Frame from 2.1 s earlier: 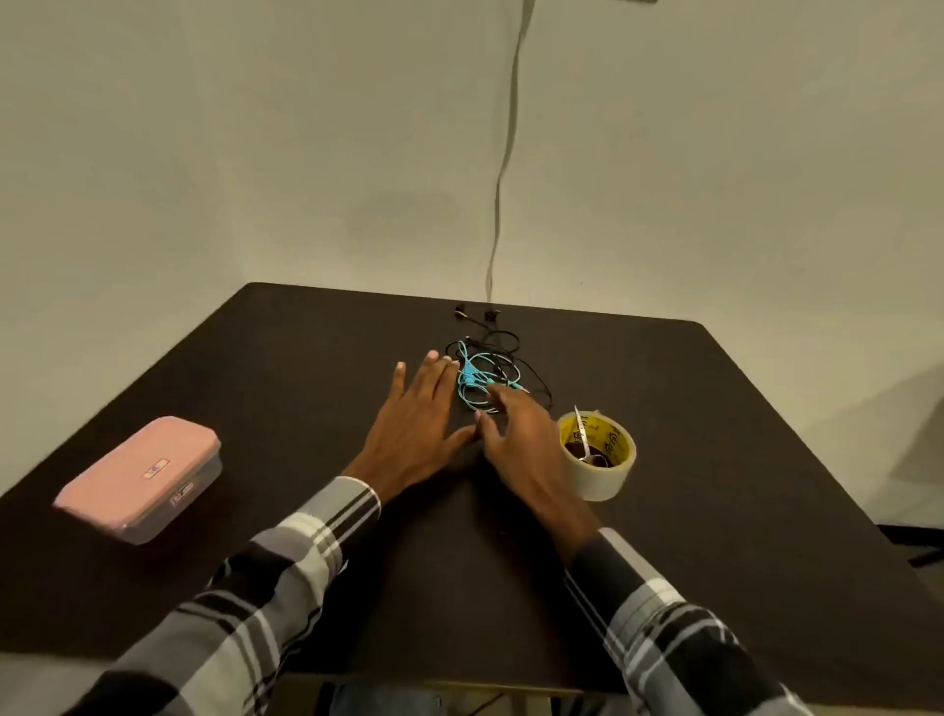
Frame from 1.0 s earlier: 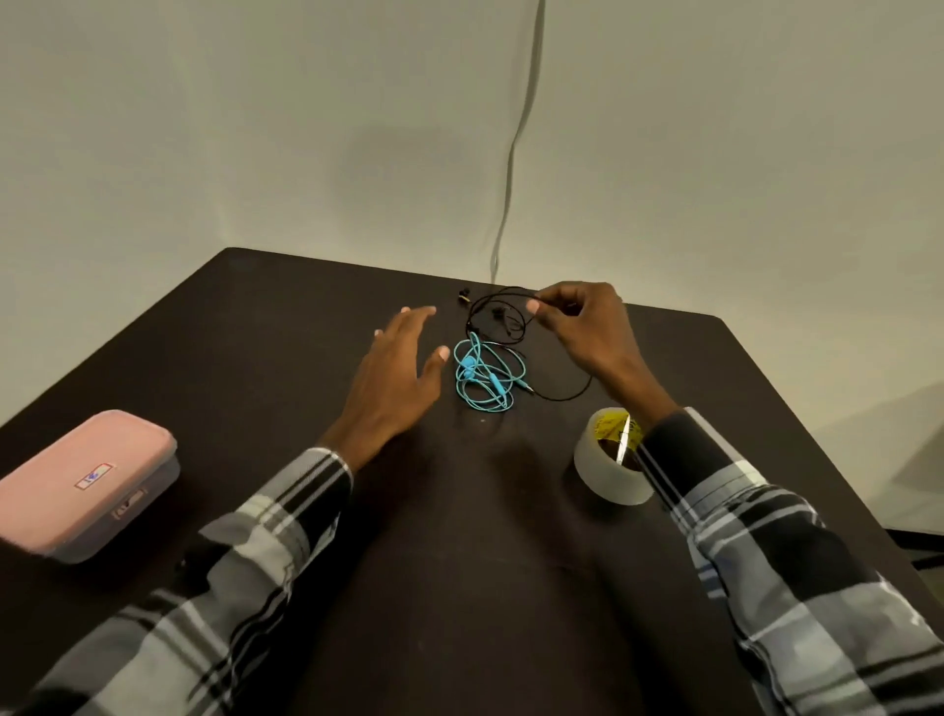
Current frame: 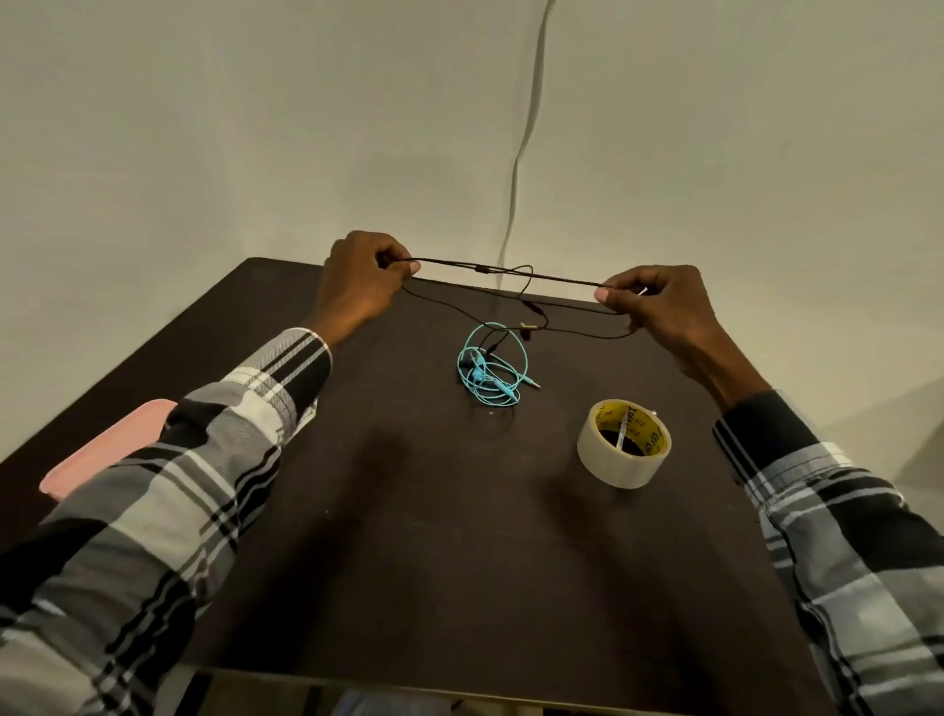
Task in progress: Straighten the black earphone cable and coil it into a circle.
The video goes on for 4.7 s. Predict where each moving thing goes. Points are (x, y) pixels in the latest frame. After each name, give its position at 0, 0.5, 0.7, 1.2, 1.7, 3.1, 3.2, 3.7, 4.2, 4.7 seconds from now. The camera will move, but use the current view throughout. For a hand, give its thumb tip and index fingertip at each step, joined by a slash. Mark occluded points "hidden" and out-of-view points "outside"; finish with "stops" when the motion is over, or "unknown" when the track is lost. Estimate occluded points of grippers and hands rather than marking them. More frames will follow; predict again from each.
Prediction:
black earphones: (513, 281) (522, 259) (510, 297) (512, 317) (481, 286) (496, 328) (505, 328) (462, 355) (484, 349) (496, 327)
left hand: (419, 262)/(412, 267) (432, 262)/(413, 283) (404, 320)/(385, 331) (508, 326)/(501, 304) (431, 246)/(441, 257) (530, 415)/(523, 396) (542, 424)/(522, 398) (555, 396)/(556, 394) (529, 366)/(543, 363) (508, 379)/(503, 374)
right hand: (598, 289)/(601, 293) (638, 239)/(639, 262) (622, 263)/(623, 284) (532, 279)/(532, 292) (572, 294)/(576, 300) (550, 240)/(544, 237) (555, 230)/(546, 226) (480, 298)/(470, 293) (516, 342)/(512, 344) (563, 254)/(558, 258)

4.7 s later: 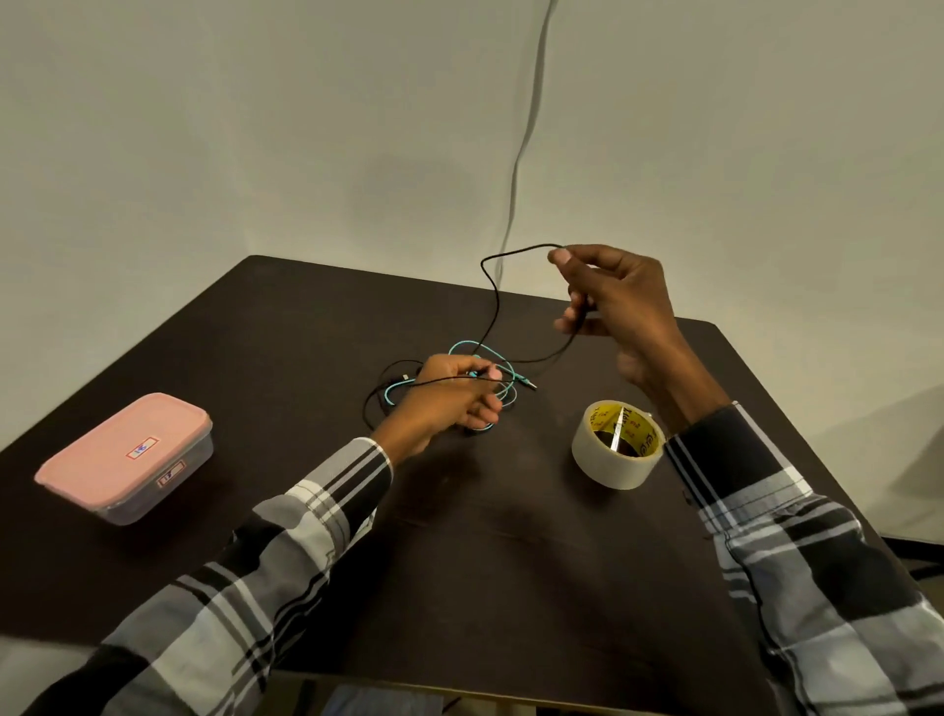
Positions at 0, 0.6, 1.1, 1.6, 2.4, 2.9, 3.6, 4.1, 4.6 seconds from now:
black earphones: (491, 325) (488, 343) (510, 262) (450, 222) (536, 271) (475, 268) (532, 294) (522, 272) (515, 283)
left hand: (503, 377)/(499, 373) (503, 273)/(503, 268) (441, 221)/(445, 235) (316, 179)/(325, 188) (514, 245)/(511, 256) (448, 228)/(436, 236) (546, 238)/(533, 252) (484, 257)/(479, 275) (537, 259)/(518, 284)
right hand: (558, 254)/(553, 257) (499, 276)/(497, 280) (539, 269)/(537, 281) (578, 250)/(572, 260) (561, 294)/(547, 285) (588, 330)/(575, 315) (532, 267)/(520, 258) (578, 277)/(564, 281) (518, 286)/(507, 276)

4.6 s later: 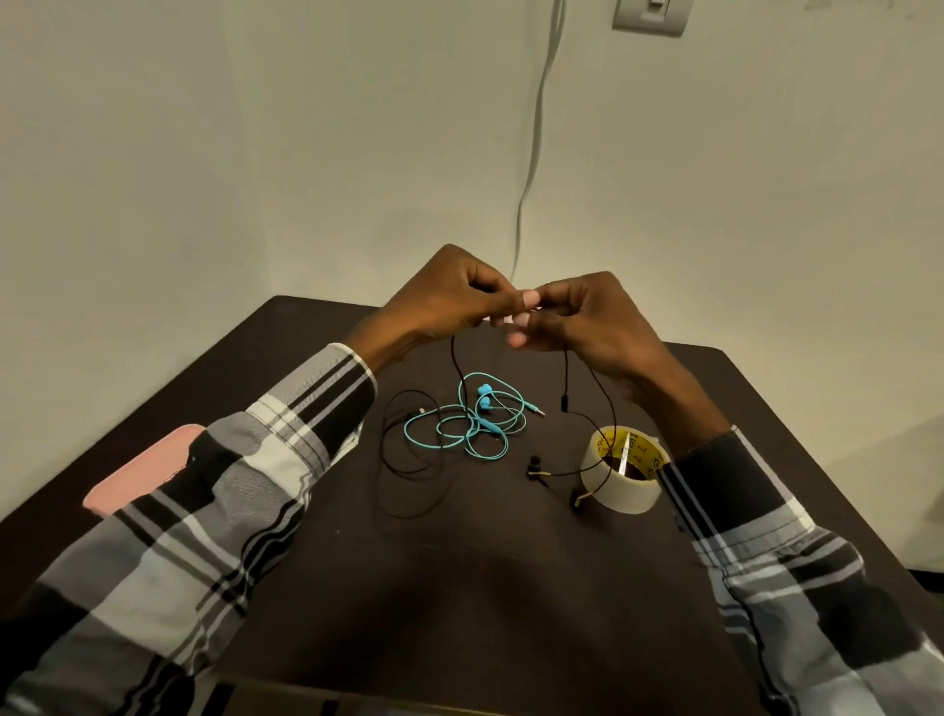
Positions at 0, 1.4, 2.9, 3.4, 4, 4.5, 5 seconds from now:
black earphones: (516, 317) (534, 259) (522, 370) (576, 360) (494, 385) (571, 375) (590, 373)
left hand: (535, 295)/(519, 318) (455, 271)/(449, 289) (505, 276)/(501, 294) (446, 269)/(442, 292) (491, 294)/(486, 314) (455, 316)/(455, 348) (490, 377)/(509, 399)
right hand: (520, 320)/(509, 310) (621, 244)/(609, 247) (505, 311)/(502, 286) (637, 229)/(626, 239) (479, 326)/(473, 323) (548, 273)/(535, 279) (572, 263)/(559, 270)

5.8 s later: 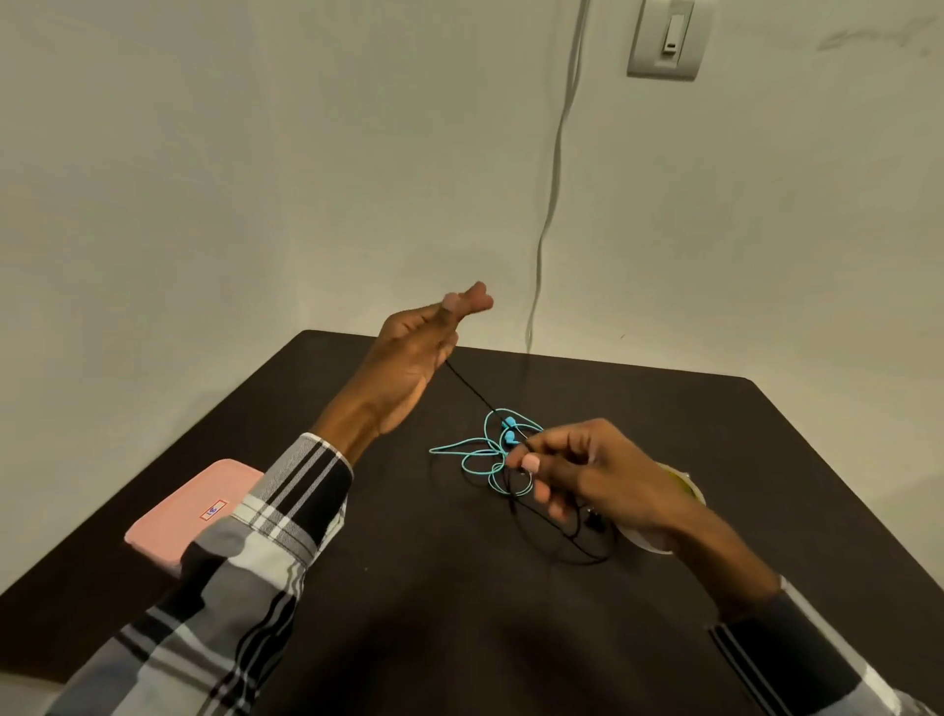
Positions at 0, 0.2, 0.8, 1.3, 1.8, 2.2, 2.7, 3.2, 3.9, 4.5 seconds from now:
black earphones: (509, 428) (537, 409) (560, 431) (490, 424) (535, 402) (497, 378) (490, 407) (518, 437) (474, 389) (522, 433)
left hand: (460, 302)/(495, 305) (495, 361)/(513, 359) (510, 366)/(562, 398) (480, 322)/(507, 335) (531, 406)/(553, 438) (492, 311)/(552, 334) (499, 331)/(517, 349) (528, 392)/(572, 424) (479, 315)/(502, 328) (529, 388)/(573, 424)
right hand: (526, 458)/(509, 468) (557, 410)/(542, 416) (543, 356)/(531, 351) (509, 443)/(503, 459) (554, 323)/(553, 338) (530, 395)/(520, 396) (538, 442)/(539, 467) (551, 326)/(545, 340) (536, 443)/(529, 463) (548, 311)/(545, 326)

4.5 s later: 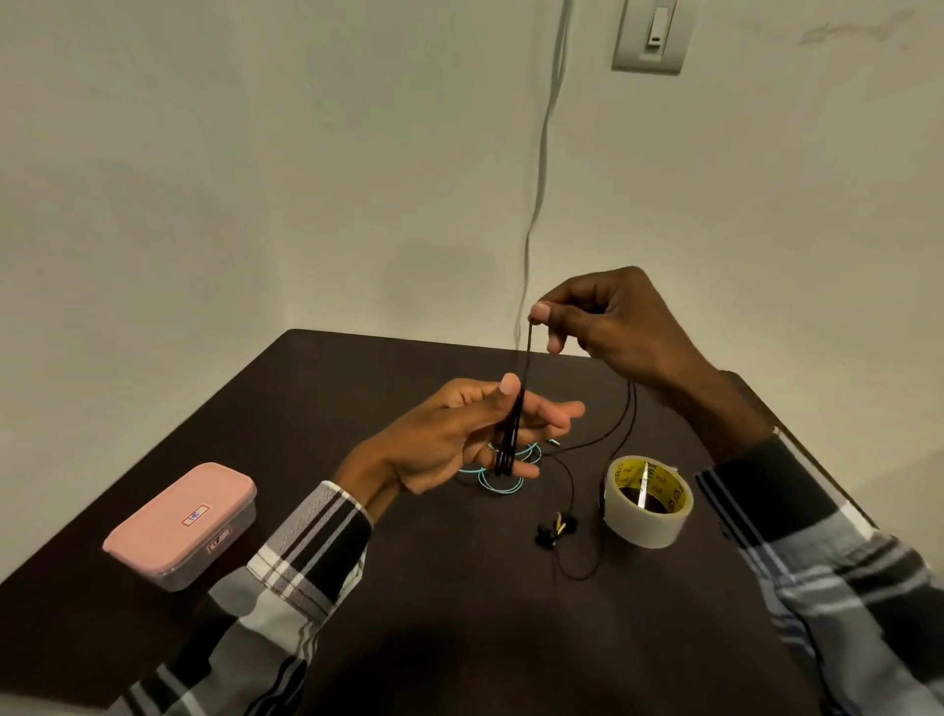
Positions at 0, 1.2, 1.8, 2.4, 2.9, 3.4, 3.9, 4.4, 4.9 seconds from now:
black earphones: (509, 428) (526, 393) (482, 301) (512, 418) (526, 380) (518, 395) (539, 409) (548, 412) (539, 394)
left hand: (515, 382)/(559, 418) (537, 350)/(560, 397) (461, 240)/(521, 266) (530, 387)/(545, 431) (505, 320)/(504, 372) (505, 333)/(498, 379) (543, 354)/(527, 408) (547, 362)/(531, 412) (537, 352)/(522, 407)
right hand: (534, 305)/(531, 320) (543, 319)/(546, 330) (495, 402)/(470, 406) (543, 378)/(542, 384) (518, 371)/(507, 362) (534, 381)/(505, 396) (537, 409)/(520, 418) (528, 432)/(524, 428) (557, 396)/(557, 385)

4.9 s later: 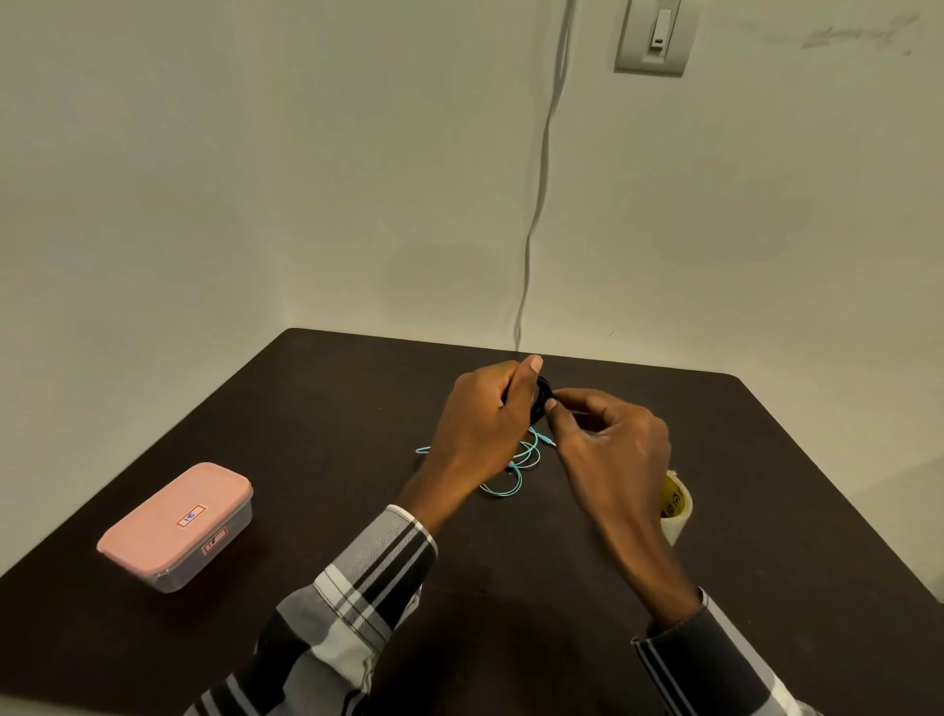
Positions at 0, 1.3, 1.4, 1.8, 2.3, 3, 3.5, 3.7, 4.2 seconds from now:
black earphones: (538, 399) (538, 415) (534, 416) (525, 412) (517, 414) (498, 528) (489, 549) stops
left hand: (537, 356)/(521, 411) (532, 367)/(526, 410) (531, 372)/(533, 411) (508, 359)/(519, 402) (495, 362)/(518, 393) (482, 517)/(470, 521) (477, 530)/(464, 520) (476, 525)/(468, 521) (480, 521)/(470, 523)
right hand: (556, 401)/(556, 389) (554, 390)/(541, 382) (545, 388)/(534, 384) (539, 409)/(539, 409) (542, 412)/(535, 400) (521, 508)/(520, 508) (504, 516)/(502, 519) (502, 517)/(500, 520) (496, 508)/(499, 512)

